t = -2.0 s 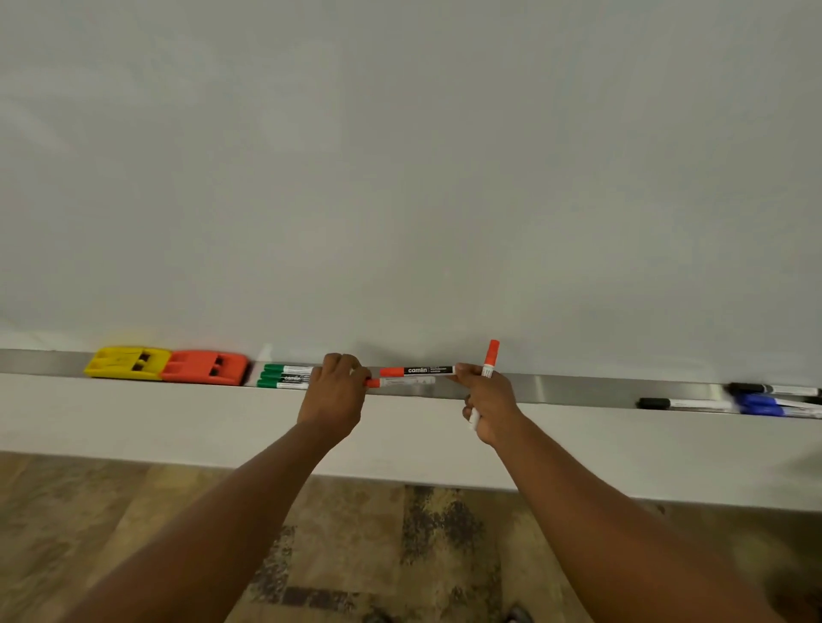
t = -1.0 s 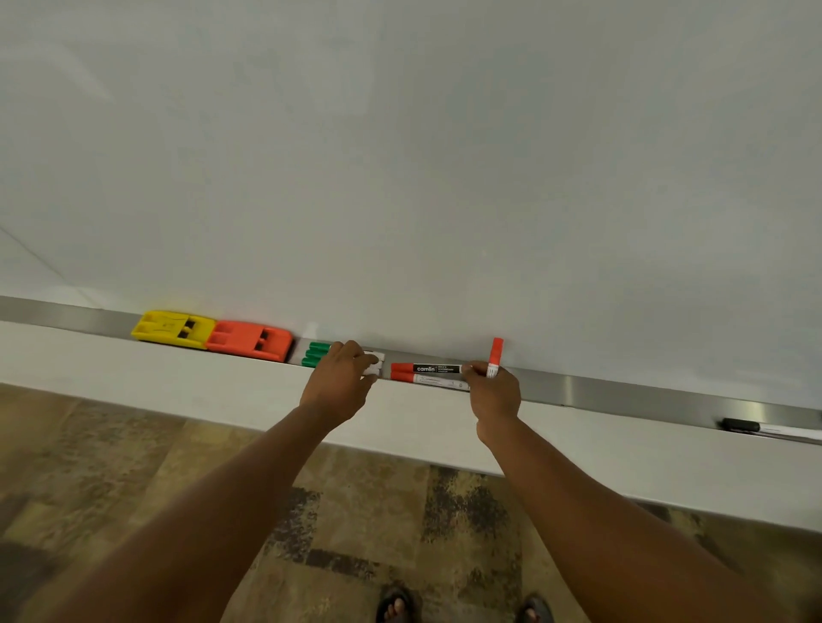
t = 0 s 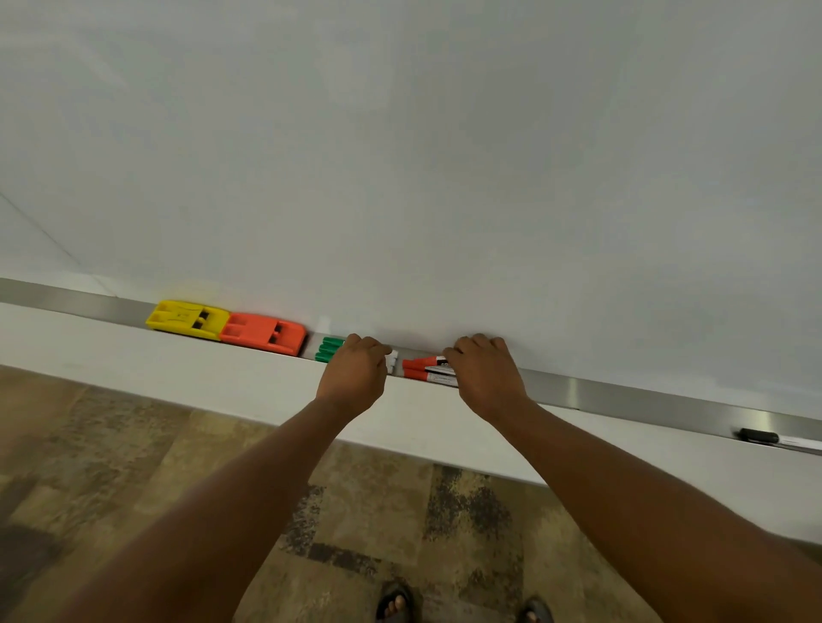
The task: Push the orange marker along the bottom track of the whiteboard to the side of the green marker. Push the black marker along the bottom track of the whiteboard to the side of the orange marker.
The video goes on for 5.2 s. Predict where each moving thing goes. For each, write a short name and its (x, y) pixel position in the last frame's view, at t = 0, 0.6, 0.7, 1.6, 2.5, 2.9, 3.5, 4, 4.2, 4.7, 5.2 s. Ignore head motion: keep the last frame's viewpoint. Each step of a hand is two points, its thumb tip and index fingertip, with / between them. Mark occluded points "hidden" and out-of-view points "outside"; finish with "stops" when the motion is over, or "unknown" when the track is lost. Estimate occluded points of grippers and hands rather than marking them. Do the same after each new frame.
black-capped marker: (783, 441) (783, 441) (783, 441) (783, 441) (783, 441) (811, 446) outside outside outside outside outside
left hand: (378, 358)/(387, 349) (382, 358)/(396, 351) (387, 355)/(400, 346) (426, 361)/(421, 366) (637, 401)/(639, 398) (769, 419)/(770, 414) outside outside outside outside (778, 426)/(787, 422)
right hand: (468, 371)/(450, 355) (456, 380)/(447, 367) (461, 377)/(454, 363) (489, 381)/(483, 381) (779, 447)/(752, 416) outside/(804, 423) outside/(817, 440) outside outside outside outside

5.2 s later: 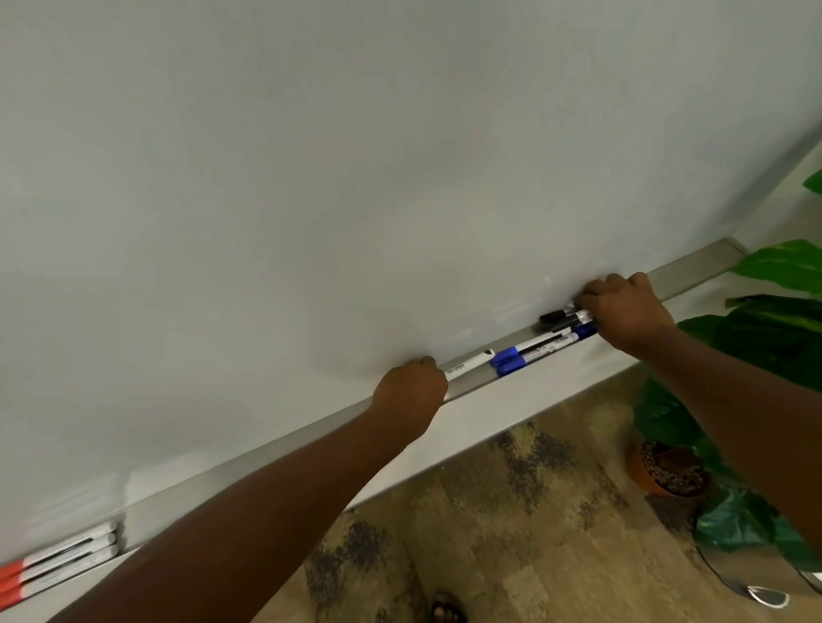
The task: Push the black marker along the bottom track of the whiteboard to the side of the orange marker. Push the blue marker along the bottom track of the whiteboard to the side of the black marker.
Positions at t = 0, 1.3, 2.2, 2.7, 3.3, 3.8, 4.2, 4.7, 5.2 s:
black-capped marker: (577, 317) (265, 456) (216, 492) (188, 478) (202, 476) (218, 466) (182, 483) stops
black-capped marker: (465, 366) (155, 534) (65, 589) (65, 589) (106, 563) (127, 552) (149, 540) stops
black-capped marker: (564, 312) (208, 463) (160, 515) (130, 532) (155, 519) (170, 510) (180, 504) stops
blue-capped marker: (529, 344) (529, 344) (529, 344) (529, 344) (529, 344) (529, 344) (529, 344) (529, 344) (546, 336)
left hand: (415, 394)/(426, 382) (123, 550)/(147, 525) (7, 603)/(54, 565) (38, 582)/(81, 533) (77, 558)/(109, 507) (94, 551)/(126, 521) (224, 488)/(243, 460) (456, 393)/(474, 364) (528, 353)/(522, 346)
right hand: (599, 315)/(583, 305) (259, 459)/(227, 454) (199, 497)/(181, 500) (115, 541)/(140, 501) (195, 520)/(177, 511) (215, 500)/(189, 490) (365, 442)/(346, 427) (575, 361)/(555, 336) (627, 334)/(603, 311)

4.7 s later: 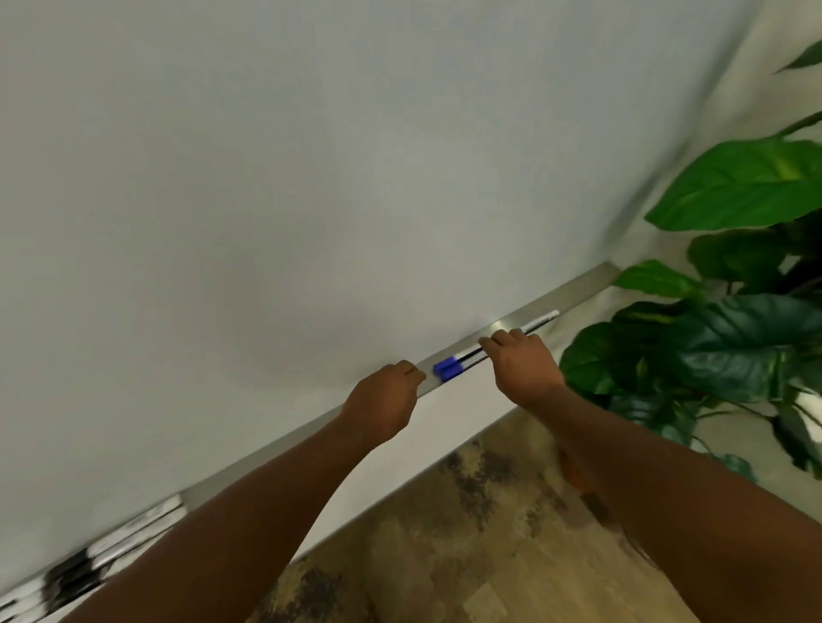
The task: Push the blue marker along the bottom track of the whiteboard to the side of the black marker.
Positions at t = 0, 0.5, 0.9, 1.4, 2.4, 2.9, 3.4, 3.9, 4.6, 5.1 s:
blue-capped marker: (462, 356) (481, 345) (482, 344) (427, 371) (326, 420) (227, 472) (197, 462) (232, 470) (242, 475) (233, 483)
blue-capped marker: (467, 364) (485, 353) (484, 353) (430, 380) (335, 423) (269, 494) (259, 472) (255, 485) (246, 489) (246, 489)
blue-capped marker: (536, 322) (521, 335) (518, 338) (482, 336) (377, 392) (313, 433) (315, 423) (314, 440) (273, 431) (251, 449)
left hand: (407, 396)/(421, 370) (466, 359)/(460, 354) (456, 360)/(459, 353) (400, 389)/(403, 382) (313, 437)/(320, 426) (210, 492)/(210, 494) (176, 481)/(175, 496) (208, 489)/(217, 473) (185, 511)/(201, 491) (170, 513)/(195, 483)
right hand: (503, 359)/(485, 341) (542, 337)/(522, 321) (535, 336)/(512, 322) (503, 338)/(481, 328) (366, 409)/(360, 400) (298, 454)/(297, 442) (301, 445)/(305, 433) (291, 462)/(293, 446) (303, 450)/(278, 435) (272, 478)/(252, 450)

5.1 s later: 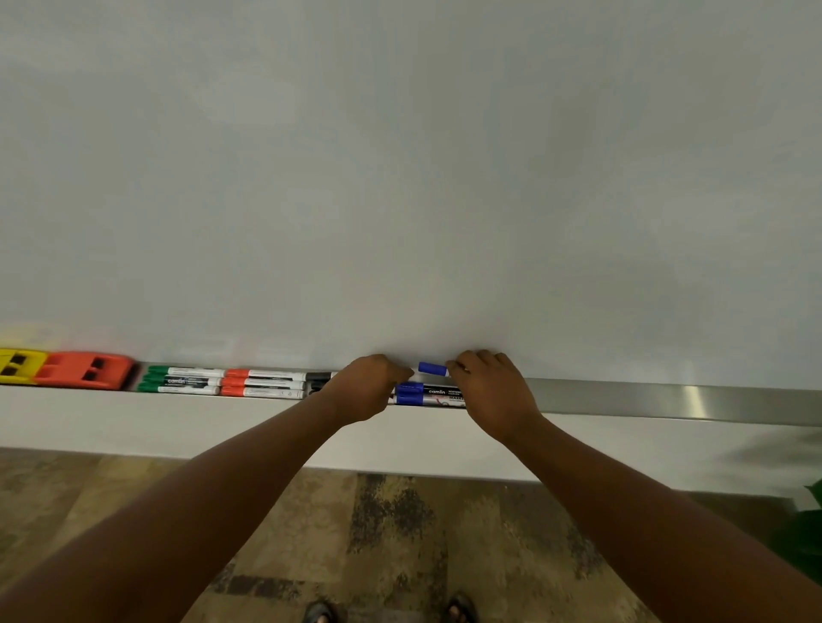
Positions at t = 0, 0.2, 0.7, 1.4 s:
blue-capped marker: (443, 371) (443, 374) (419, 375) (433, 379)
left hand: (389, 384)/(409, 373) (390, 383)/(407, 372) (371, 384)/(389, 365) (377, 390)/(402, 371)
right hand: (463, 404)/(457, 373) (466, 412)/(461, 380) (444, 396)/(435, 375) (461, 407)/(453, 387)

